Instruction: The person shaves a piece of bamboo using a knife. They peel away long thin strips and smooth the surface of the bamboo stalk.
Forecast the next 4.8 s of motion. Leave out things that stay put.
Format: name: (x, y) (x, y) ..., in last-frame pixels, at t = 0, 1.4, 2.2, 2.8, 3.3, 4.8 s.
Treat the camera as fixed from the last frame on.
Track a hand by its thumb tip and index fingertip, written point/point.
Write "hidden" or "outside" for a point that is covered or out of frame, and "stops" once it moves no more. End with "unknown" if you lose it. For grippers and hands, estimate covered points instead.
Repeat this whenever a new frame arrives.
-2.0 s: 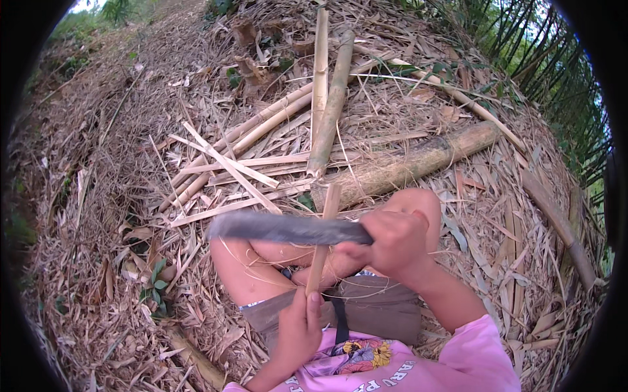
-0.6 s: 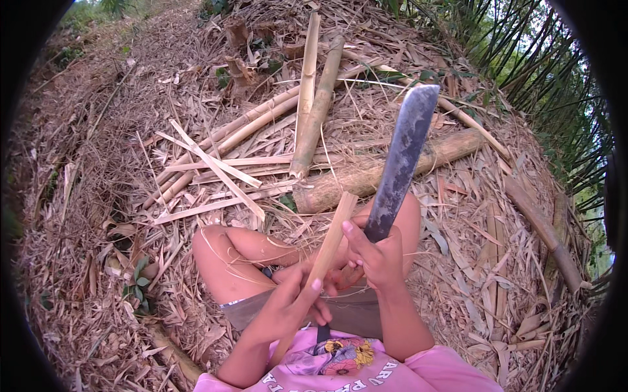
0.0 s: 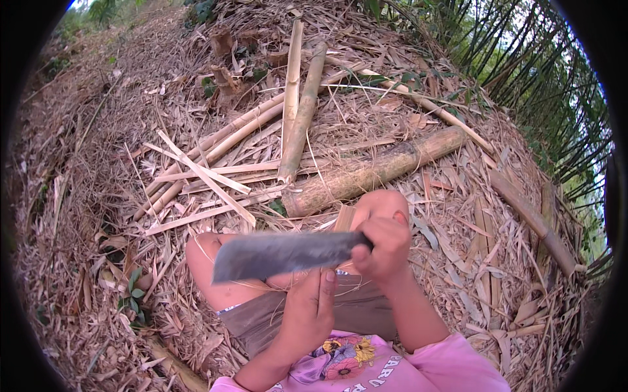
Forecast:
machete with red handle: (309, 251) (413, 117) (390, 158) (350, 203) (362, 205) (280, 288)
long flat bamboo strip: (324, 274) (295, 275) (324, 249) (308, 248) (315, 252) (313, 218)
left hand: (331, 273)/(333, 279) (294, 280)/(304, 299) (295, 303)/(305, 313) (295, 284)/(303, 301) (291, 312)/(304, 321) (299, 293)/(307, 281)
right hand: (342, 246)/(365, 238) (417, 140)/(417, 174) (360, 167)/(367, 191) (323, 230)/(324, 237) (335, 221)/(339, 230) (296, 301)/(327, 283)

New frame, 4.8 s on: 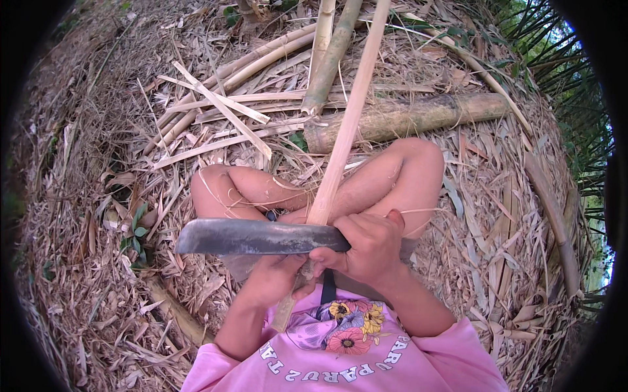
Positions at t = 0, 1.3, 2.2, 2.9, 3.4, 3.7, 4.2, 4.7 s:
machete with red handle: (289, 238) (286, 245) (291, 245) (283, 245) (288, 240) (298, 223) (377, 132) (360, 159)
long flat bamboo strip: (339, 157) (326, 149) (330, 145) (321, 140) (330, 138) (327, 132) (273, 134) (205, 152)
left hand: (311, 246)/(322, 231) (310, 255)/(319, 262) (313, 246)/(320, 245) (305, 246)/(311, 240) (311, 247)/(316, 244) (305, 235)/(310, 239) (269, 209)/(287, 212) (225, 197)/(236, 190)
right hand: (306, 257)/(345, 238) (306, 253)/(343, 226) (313, 249)/(345, 217) (302, 249)/(340, 221) (306, 251)/(348, 217) (320, 224)/(356, 197) (396, 156)/(401, 166) (364, 174)/(394, 179)

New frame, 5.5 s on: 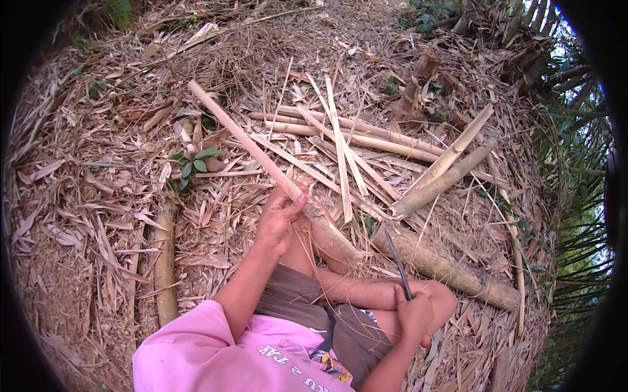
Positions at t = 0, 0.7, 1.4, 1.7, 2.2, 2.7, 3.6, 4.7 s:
machete with red handle: (402, 274) (426, 292) (445, 331) (435, 330) (429, 322) (426, 304) (385, 265) (414, 291)
long flat bamboo strip: (278, 176) (296, 197) (301, 244) (295, 238) (268, 227) (269, 198) (322, 176) (352, 317)
left hand: (302, 195)/(302, 188) (311, 210)/(324, 209) (197, 139)/(211, 139) (194, 135)/(207, 136) (175, 125)/(182, 132) (177, 104)/(207, 95) (331, 141)/(333, 179) (343, 323)/(341, 332)
right hand: (401, 287)/(413, 303) (403, 294)/(398, 303) (432, 328)/(418, 343) (427, 327)/(411, 344) (403, 331)/(400, 329) (389, 320)/(388, 323) (357, 300)/(352, 293) (374, 306)/(366, 312)

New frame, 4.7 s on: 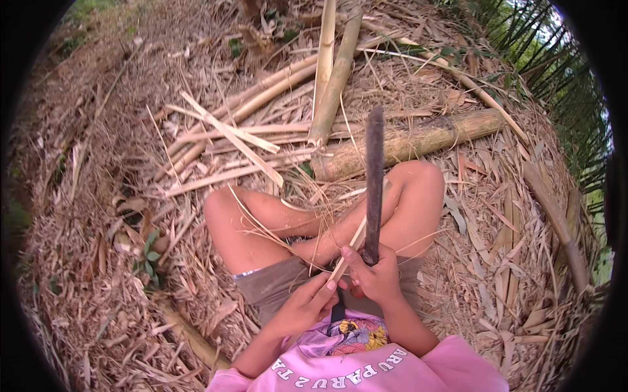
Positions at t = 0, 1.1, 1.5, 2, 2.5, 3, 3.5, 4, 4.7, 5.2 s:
machete with red handle: (374, 201) (289, 264) (293, 248) (325, 194) (323, 173) (332, 159) (371, 149) (372, 167) (290, 258) (294, 262)
long flat bamboo strip: (339, 269) (316, 233) (319, 229) (315, 234) (309, 230) (319, 232) (311, 225) (321, 235) (324, 200) (331, 188)
left hand: (336, 282)/(345, 288) (304, 273)/(312, 289) (309, 268)/(313, 283) (309, 270)/(312, 284) (306, 272)/(311, 289) (311, 273)/(315, 288) (304, 248)/(322, 263) (313, 254)/(330, 269) (300, 263)/(310, 283) (310, 265)/(312, 282)
right hand: (347, 247)/(348, 256) (304, 276)/(334, 253) (314, 261)/(352, 243) (343, 211)/(379, 199) (342, 195)/(378, 188) (358, 164)/(389, 168) (363, 163)/(349, 186) (343, 192)/(348, 199) (315, 267)/(336, 254) (315, 272)/(347, 248)

